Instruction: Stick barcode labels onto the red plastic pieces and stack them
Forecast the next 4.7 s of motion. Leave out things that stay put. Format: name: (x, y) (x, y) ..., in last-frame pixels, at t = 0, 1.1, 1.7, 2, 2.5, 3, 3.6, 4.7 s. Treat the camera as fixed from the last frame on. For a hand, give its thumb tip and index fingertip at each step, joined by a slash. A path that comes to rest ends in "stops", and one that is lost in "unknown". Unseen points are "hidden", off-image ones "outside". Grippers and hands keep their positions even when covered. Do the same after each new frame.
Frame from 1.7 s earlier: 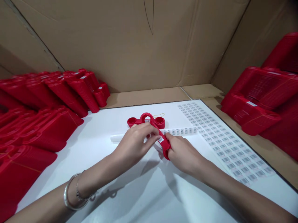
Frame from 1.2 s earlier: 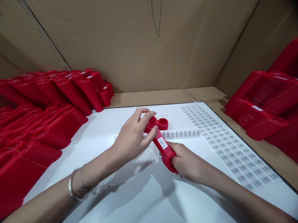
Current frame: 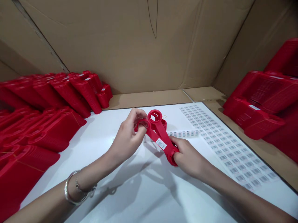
bunch of red plastic ring wrenches: (162, 138) (163, 135) (164, 141) (164, 141) (164, 143) (164, 142) (167, 133) (166, 138)
barcode label: (161, 144) (160, 155) (157, 160) (157, 160) (155, 161) (155, 161) (163, 151) (162, 156)
barcode label: hidden hidden (162, 140) (162, 140) (161, 139) (161, 137) (161, 145) (159, 150)
left hand: (144, 126)/(147, 122) (154, 139)/(153, 143) (162, 137)/(158, 143) (162, 136)/(158, 142) (159, 137)/(155, 140) (145, 122)/(145, 114) (155, 134)/(154, 135) (157, 136)/(159, 141)
right hand: (174, 154)/(166, 152) (177, 148)/(168, 145) (173, 151)/(163, 147) (175, 152)/(162, 147) (171, 151)/(162, 150) (173, 153)/(163, 151) (181, 145)/(170, 139) (178, 148)/(167, 142)

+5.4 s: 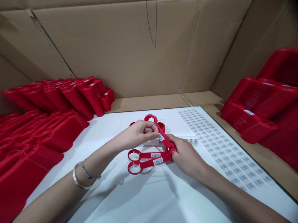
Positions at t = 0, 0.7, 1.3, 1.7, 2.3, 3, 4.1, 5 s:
barcode label: (158, 161) (158, 161) (158, 162) (158, 162) (157, 163) (161, 169) (166, 163) (164, 170)
barcode label: (156, 155) (156, 155) (155, 155) (155, 156) (155, 156) (158, 161) (163, 159) (161, 164)
barcode label: (161, 137) (161, 138) (162, 138) (162, 138) (161, 133) (164, 139) (162, 154) (159, 158)
left hand: (161, 134)/(157, 139) (163, 135)/(157, 139) (163, 135)/(157, 139) (163, 135)/(158, 139) (163, 132)/(154, 126) (155, 122)/(154, 118) (161, 143)/(162, 145) (165, 138)/(159, 143)
right hand: (174, 152)/(160, 143) (174, 151)/(160, 143) (175, 152)/(162, 147) (174, 152)/(161, 146) (175, 154)/(162, 147) (177, 157)/(166, 153) (180, 151)/(169, 147) (177, 154)/(163, 147)

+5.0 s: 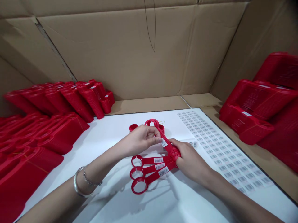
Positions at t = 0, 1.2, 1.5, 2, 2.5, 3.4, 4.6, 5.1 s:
barcode label: (163, 172) (163, 179) (164, 178) (164, 172) (165, 168) hidden hidden hidden
barcode label: (160, 166) (159, 173) (159, 174) (161, 167) (161, 163) hidden hidden hidden
barcode label: (163, 142) (162, 139) (164, 141) (166, 138) (162, 141) (162, 154) (161, 153) (158, 157)
left hand: (164, 139)/(159, 145) (166, 137)/(155, 135) (172, 145)/(163, 119) (151, 123)/(153, 118) (148, 125)/(149, 118) (149, 145)/(156, 148) (160, 143)/(158, 146) (163, 135)/(158, 139)
right hand: (176, 156)/(162, 148) (177, 161)/(165, 156) (178, 160)/(164, 154) (178, 156)/(162, 146) (177, 152)/(162, 141) (180, 154)/(169, 149) (179, 154)/(167, 148) (178, 155)/(163, 147)

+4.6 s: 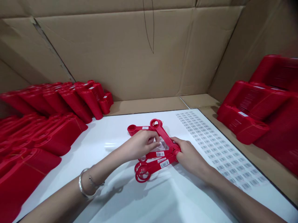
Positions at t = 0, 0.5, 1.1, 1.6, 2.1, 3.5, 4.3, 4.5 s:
barcode label: (160, 154) (158, 157) (157, 158) (156, 158) (154, 161) hidden hidden hidden
barcode label: hidden (162, 139) (163, 139) (162, 137) (160, 140) (160, 154) (159, 153) (157, 154)
left hand: (159, 143)/(157, 147) (162, 136)/(157, 140) (164, 135)/(159, 140) (168, 141)/(159, 137) (167, 144)/(159, 120) (156, 147)/(158, 148) (159, 143)/(158, 147) (161, 137)/(156, 141)
right hand: (178, 154)/(166, 148) (177, 155)/(162, 148) (177, 156)/(161, 145) (177, 159)/(161, 150) (175, 160)/(158, 148) (179, 155)/(166, 149) (178, 155)/(165, 148) (177, 155)/(163, 148)

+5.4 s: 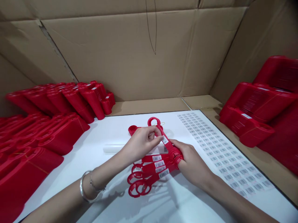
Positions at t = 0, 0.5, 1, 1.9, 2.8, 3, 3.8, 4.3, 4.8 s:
bunch of red plastic ring wrenches: (165, 158) (166, 160) (165, 159) (169, 152) (167, 156) (166, 157) (164, 158) stops
barcode label: (157, 158) (157, 159) (157, 160) (163, 153) hidden hidden hidden hidden hidden
barcode label: (164, 140) (164, 140) (163, 141) (168, 137) (162, 144) (160, 150) hidden hidden hidden
left hand: (165, 138)/(160, 142) (171, 145)/(162, 124) (149, 125)/(149, 122) (152, 124)/(149, 124) (153, 132)/(154, 137) (158, 138)/(161, 139) (162, 147)/(163, 148) (161, 145)/(160, 149) (166, 139)/(162, 144)
right hand: (178, 159)/(162, 147) (179, 161)/(162, 151) (180, 160)/(160, 145) (183, 153)/(167, 136) (179, 157)/(163, 144) (179, 158)/(162, 144) (178, 159)/(163, 147) (178, 158)/(163, 147) (179, 160)/(161, 144)

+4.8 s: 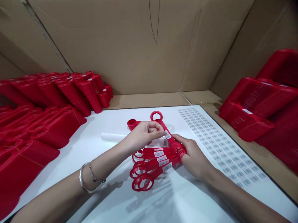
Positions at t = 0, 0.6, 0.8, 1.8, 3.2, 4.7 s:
curled strip of barcode labels: (147, 141) (147, 141) (147, 141) (147, 141) (145, 139) (137, 145)
barcode label: (167, 134) (167, 136) (167, 136) (165, 138) (161, 151) (159, 153)
left hand: (167, 132)/(163, 137) (167, 132)/(163, 137) (166, 133)/(165, 137) (151, 120)/(154, 117) (152, 140)/(158, 141) (166, 131)/(162, 137)

